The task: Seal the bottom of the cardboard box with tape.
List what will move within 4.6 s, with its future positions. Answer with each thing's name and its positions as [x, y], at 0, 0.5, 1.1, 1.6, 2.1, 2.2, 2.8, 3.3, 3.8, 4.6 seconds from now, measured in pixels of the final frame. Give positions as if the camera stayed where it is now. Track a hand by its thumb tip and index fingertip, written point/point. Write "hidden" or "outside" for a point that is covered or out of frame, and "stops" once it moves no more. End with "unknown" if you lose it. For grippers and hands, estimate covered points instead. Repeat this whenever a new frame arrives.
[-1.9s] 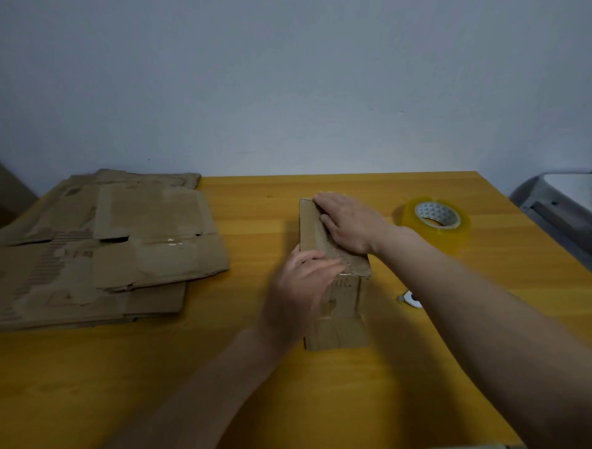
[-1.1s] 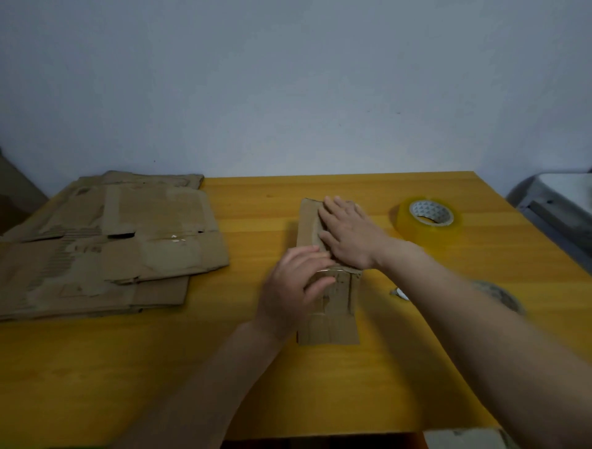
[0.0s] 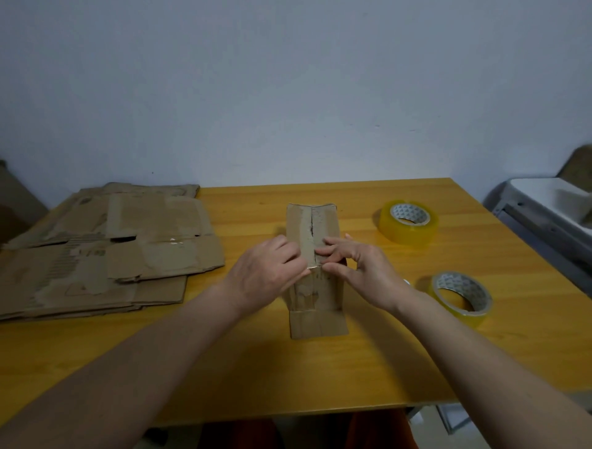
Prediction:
small brown cardboard box: [314, 264] [315, 260] [317, 261] [323, 250] stops
thinner yellowish tape roll: [460, 299] [460, 299] [458, 299] [456, 299] [424, 310] [415, 311] [391, 292] [397, 280] [405, 260] [376, 260]
left hand: [308, 266]/[297, 266] [308, 267]/[314, 259] [330, 284]/[322, 255] [393, 298]/[398, 271] [392, 301]/[392, 287] [384, 302]/[386, 296] [332, 291]/[337, 290] [319, 286]/[321, 284] [288, 263]/[292, 269] [288, 257]/[288, 268]
right hand: [323, 267]/[321, 267] [312, 226]/[303, 212] [341, 207]/[336, 219] [441, 322]/[449, 294] [409, 327]/[411, 319] [400, 329]/[404, 320] [396, 296]/[396, 262] [408, 283]/[401, 259] [428, 270]/[420, 239] [397, 262]/[390, 242]

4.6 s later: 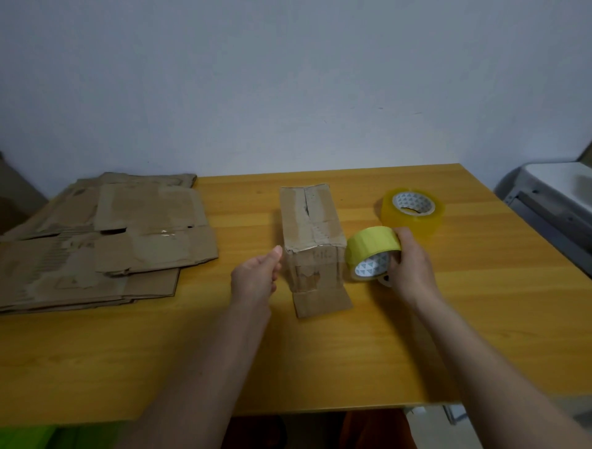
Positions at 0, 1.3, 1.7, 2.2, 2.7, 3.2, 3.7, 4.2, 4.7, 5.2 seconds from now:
small brown cardboard box: [314, 243] [314, 228] [333, 242] [351, 243] [345, 241] stops
thinner yellowish tape roll: [374, 253] [311, 277] [299, 286] [306, 289] [307, 297] [310, 302] [318, 307] [316, 305] [320, 307] [317, 310]
small white oval cutter: [387, 280] [385, 275] [373, 281] [326, 227] [322, 230] [320, 230] [320, 231] [319, 239] [320, 273] [315, 277]
left hand: [280, 250]/[280, 261] [311, 237]/[288, 212] [314, 250]/[314, 205] [303, 255]/[267, 235] [321, 286]/[295, 271] [323, 273]/[303, 279] [320, 279]/[310, 278] [307, 273]/[304, 264] [296, 258]/[301, 262] [293, 256]/[299, 263]
right hand: [396, 255]/[390, 234] [380, 263]/[382, 257] [359, 293]/[361, 290] [318, 230]/[319, 238] [316, 230]/[314, 236] [313, 229]/[315, 239] [311, 229]/[315, 240] [323, 241]/[316, 233] [327, 268]/[324, 262] [328, 278]/[323, 270]

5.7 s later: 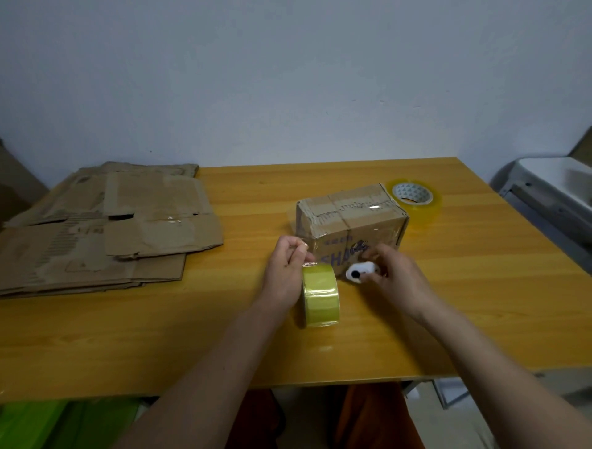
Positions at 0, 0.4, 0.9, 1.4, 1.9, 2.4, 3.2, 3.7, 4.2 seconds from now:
thinner yellowish tape roll: [320, 295] [320, 297] [301, 304] [302, 303] [311, 299] [314, 299] [307, 299] [322, 291] [440, 283]
left hand: [302, 244]/[308, 248] [317, 260]/[309, 252] [307, 269]/[299, 259] [299, 270]/[289, 259] [313, 275]/[299, 254] [315, 273]/[299, 248] [299, 262]/[300, 249] [307, 261]/[306, 266] [345, 203]/[339, 187]
right hand: [362, 275]/[361, 260] [330, 242]/[332, 225] [317, 237]/[308, 216] [304, 269]/[305, 267] [313, 262]/[314, 267] [319, 260]/[322, 267] [314, 264]/[314, 269] [317, 266]/[322, 261] [411, 291]/[411, 252]

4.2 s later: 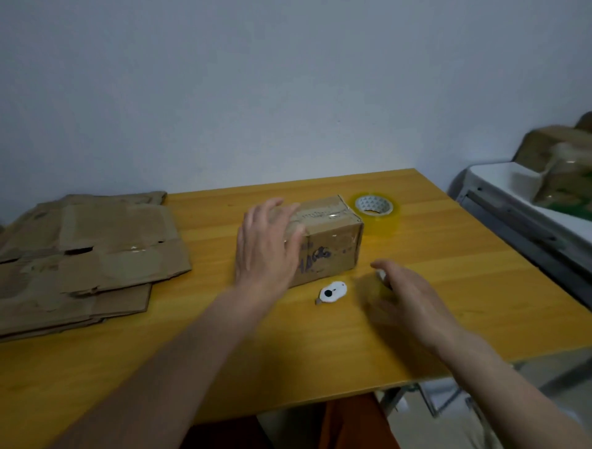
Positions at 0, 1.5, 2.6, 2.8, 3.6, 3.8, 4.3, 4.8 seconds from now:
small brown cardboard box: [310, 241] [259, 263] [256, 265] [255, 265] [254, 258] [258, 257] [253, 254] [252, 256]
left hand: [300, 220]/[295, 204] [236, 250]/[249, 246] [232, 257]/[250, 243] [231, 257]/[248, 244] [266, 273]/[249, 242] [265, 284]/[249, 241] [228, 226]/[243, 238] [227, 232]/[223, 223]
right hand: [374, 300]/[372, 262] [260, 267]/[261, 233] [233, 296]/[249, 247] [228, 287]/[251, 249] [269, 257]/[257, 234] [285, 271]/[269, 234] [254, 276]/[260, 248] [257, 269]/[254, 242]

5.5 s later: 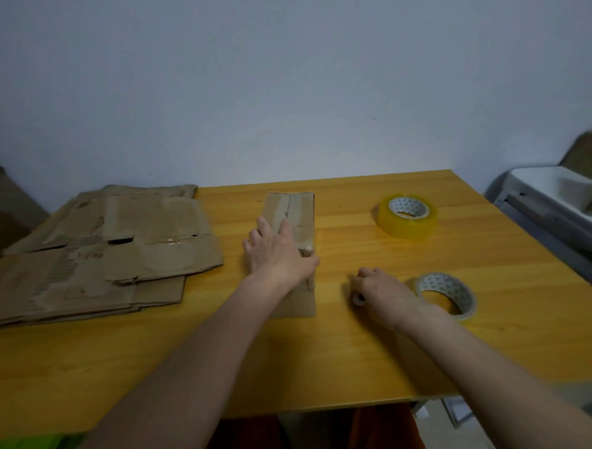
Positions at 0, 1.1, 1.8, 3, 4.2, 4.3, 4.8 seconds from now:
small brown cardboard box: [289, 248] [308, 256] [305, 251] stops
thinner yellowish tape roll: [443, 300] [443, 300] [442, 308] [384, 301] [396, 266] [394, 257] [371, 263]
small white oval cutter: [360, 297] [401, 272] stops
left hand: [321, 254]/[288, 220] [316, 261]/[323, 235] [382, 317]/[373, 277] [336, 294]/[338, 295] [248, 269]/[251, 279] [250, 257]/[254, 268] [266, 266]/[261, 278]
right hand: [359, 293]/[352, 285] [344, 239]/[334, 241] [431, 311]/[424, 302] [361, 298]/[370, 272] [421, 274]/[400, 241] [422, 264]/[401, 231] [400, 264]/[380, 239]

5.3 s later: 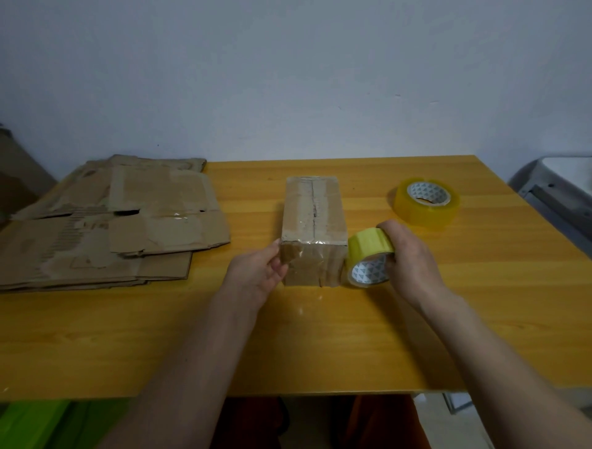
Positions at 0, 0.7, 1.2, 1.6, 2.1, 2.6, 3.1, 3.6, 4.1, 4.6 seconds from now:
small brown cardboard box: [314, 232] [315, 222] [340, 231] [345, 233] [359, 235] stops
thinner yellowish tape roll: [371, 257] [331, 277] [314, 287] [312, 286] [316, 283] [315, 286] [310, 302] [310, 307] [311, 308] [318, 309]
small white oval cutter: [418, 262] [418, 262] [398, 270] [388, 291] [321, 224] [321, 225] [323, 222] [334, 248] [337, 253] [328, 255]
left hand: [282, 245]/[276, 248] [321, 240]/[278, 203] [313, 248]/[302, 197] [315, 248]/[307, 194] [327, 249]/[279, 206] [332, 281]/[315, 256] [331, 279]/[304, 247] [318, 266]/[303, 237] [321, 265]/[297, 240] [323, 264]/[294, 239]
right hand: [397, 257]/[379, 235] [322, 278]/[329, 256] [416, 274]/[396, 260] [388, 295]/[385, 292] [320, 226]/[326, 235] [321, 226]/[324, 230] [322, 222]/[324, 229] [335, 253]/[338, 246] [339, 256]/[348, 251] [344, 257]/[341, 255]

